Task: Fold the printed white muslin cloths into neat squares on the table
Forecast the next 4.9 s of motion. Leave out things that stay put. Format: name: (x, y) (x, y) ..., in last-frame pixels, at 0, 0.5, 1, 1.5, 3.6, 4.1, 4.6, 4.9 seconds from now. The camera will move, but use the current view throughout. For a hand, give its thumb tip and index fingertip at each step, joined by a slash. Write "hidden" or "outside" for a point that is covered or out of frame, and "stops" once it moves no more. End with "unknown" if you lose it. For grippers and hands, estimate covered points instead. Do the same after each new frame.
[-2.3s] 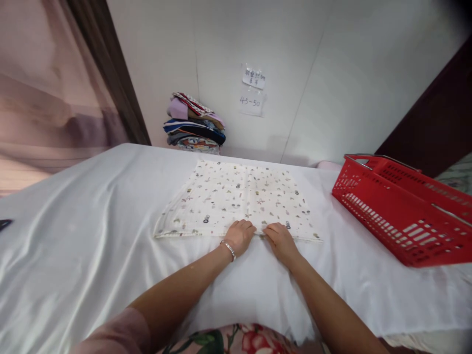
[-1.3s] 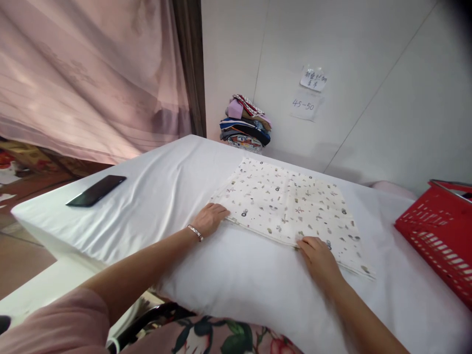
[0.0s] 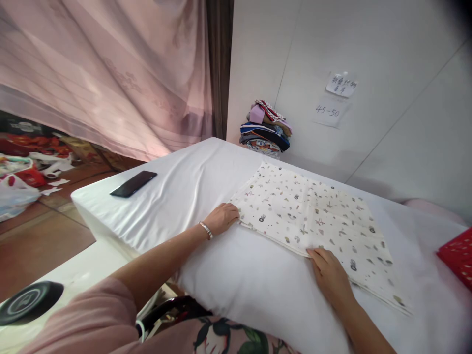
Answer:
printed white muslin cloth: (310, 213) (308, 215) (308, 215) (309, 215) (295, 213) (299, 212) (299, 215) (295, 217)
left hand: (239, 217)/(240, 220) (234, 215)/(236, 217) (229, 211)/(235, 213) (225, 216)/(233, 217) unknown
right hand: (312, 259)/(306, 251) (312, 260)/(306, 252) (312, 261)/(306, 251) (312, 260)/(306, 252) (392, 285)/(400, 299) unknown

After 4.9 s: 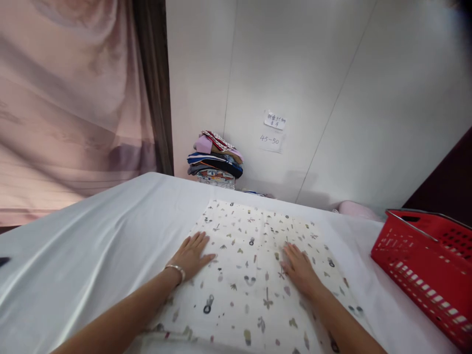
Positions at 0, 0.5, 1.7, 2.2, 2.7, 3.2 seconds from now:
left hand: (214, 256)/(211, 239) (233, 233)/(229, 221) (234, 216)/(228, 208) unknown
right hand: (285, 264)/(285, 249) (273, 243)/(276, 232) (294, 226)/(298, 221) (285, 223)/(290, 218) (265, 218)/(268, 212) (317, 257)/(320, 248)

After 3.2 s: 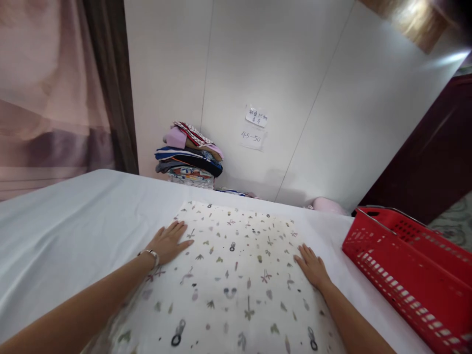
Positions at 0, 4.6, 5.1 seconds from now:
printed white muslin cloth: (235, 267) (244, 261) (239, 271)
left hand: (191, 241)/(187, 225) (180, 217)/(175, 218) (168, 243)/(158, 246)

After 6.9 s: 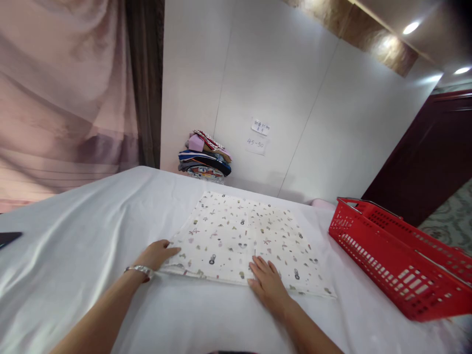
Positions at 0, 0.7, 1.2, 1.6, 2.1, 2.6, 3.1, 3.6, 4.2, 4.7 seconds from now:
printed white muslin cloth: (246, 236) (250, 240) (249, 236) (257, 237) (279, 248) (283, 238) (283, 240) (284, 237) (283, 238) (281, 241)
left hand: (179, 247)/(173, 250) (181, 236)/(180, 235) (190, 215)/(188, 227) (214, 195)/(214, 199) (278, 205)/(277, 205) (269, 244)/(272, 242) (276, 284)/(278, 274) (266, 274)/(272, 275) (275, 283)/(274, 276) (266, 276)/(273, 277)
right hand: (250, 282)/(247, 265) (172, 266)/(176, 236) (189, 236)/(186, 236) (235, 224)/(235, 222) (317, 263)/(315, 262) (322, 253)/(320, 257) (328, 274)/(330, 280) (329, 274)/(331, 282) (327, 282)/(331, 289) (322, 282)/(326, 286)

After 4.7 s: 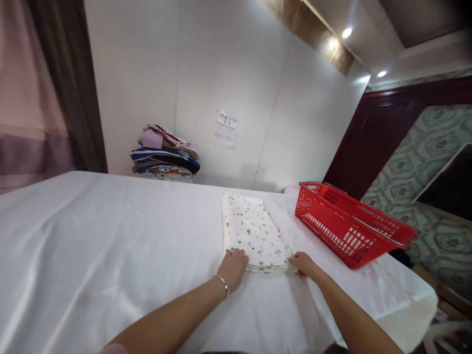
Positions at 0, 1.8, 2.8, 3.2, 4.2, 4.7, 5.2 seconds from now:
printed white muslin cloth: (251, 231) (205, 254) (205, 256) (204, 255) (203, 259) (204, 256) (206, 255)
left hand: (237, 268)/(244, 266) (131, 315)/(154, 293) (130, 316)/(154, 295) (128, 318)/(151, 295) unknown
right hand: (289, 260)/(292, 263) (269, 239)/(272, 242) (271, 241)/(271, 233) (270, 239)/(271, 232) (268, 238)/(273, 241) (271, 245)/(277, 246) (271, 243)/(273, 243)

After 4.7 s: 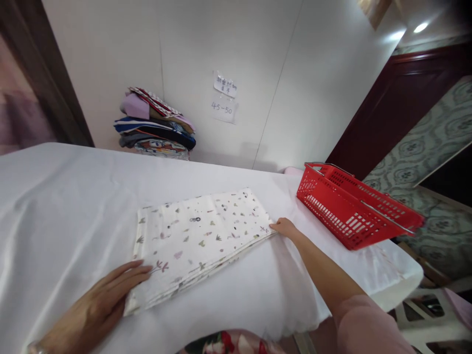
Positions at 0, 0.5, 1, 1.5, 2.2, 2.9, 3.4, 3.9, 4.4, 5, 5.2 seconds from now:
printed white muslin cloth: (202, 237) (204, 237) (212, 250) (218, 143) (203, 214) (201, 217) (201, 219) (204, 222) (205, 222) (204, 160) (207, 157)
left hand: (128, 298)/(148, 274) (131, 303)/(150, 283) (64, 268)/(81, 245) (120, 96)/(124, 94) (113, 249)/(133, 239) (185, 202)/(179, 194) (181, 199)/(174, 194) unknown
right hand: (271, 226)/(277, 228) (271, 225)/(274, 225) (313, 216)/(308, 212) (293, 139)/(297, 139) (261, 222)/(262, 224) (205, 200)/(206, 191) (212, 198)/(215, 190) (228, 195)/(230, 189) (236, 194)/(235, 187) (253, 153)/(255, 153) (266, 168)/(260, 166)

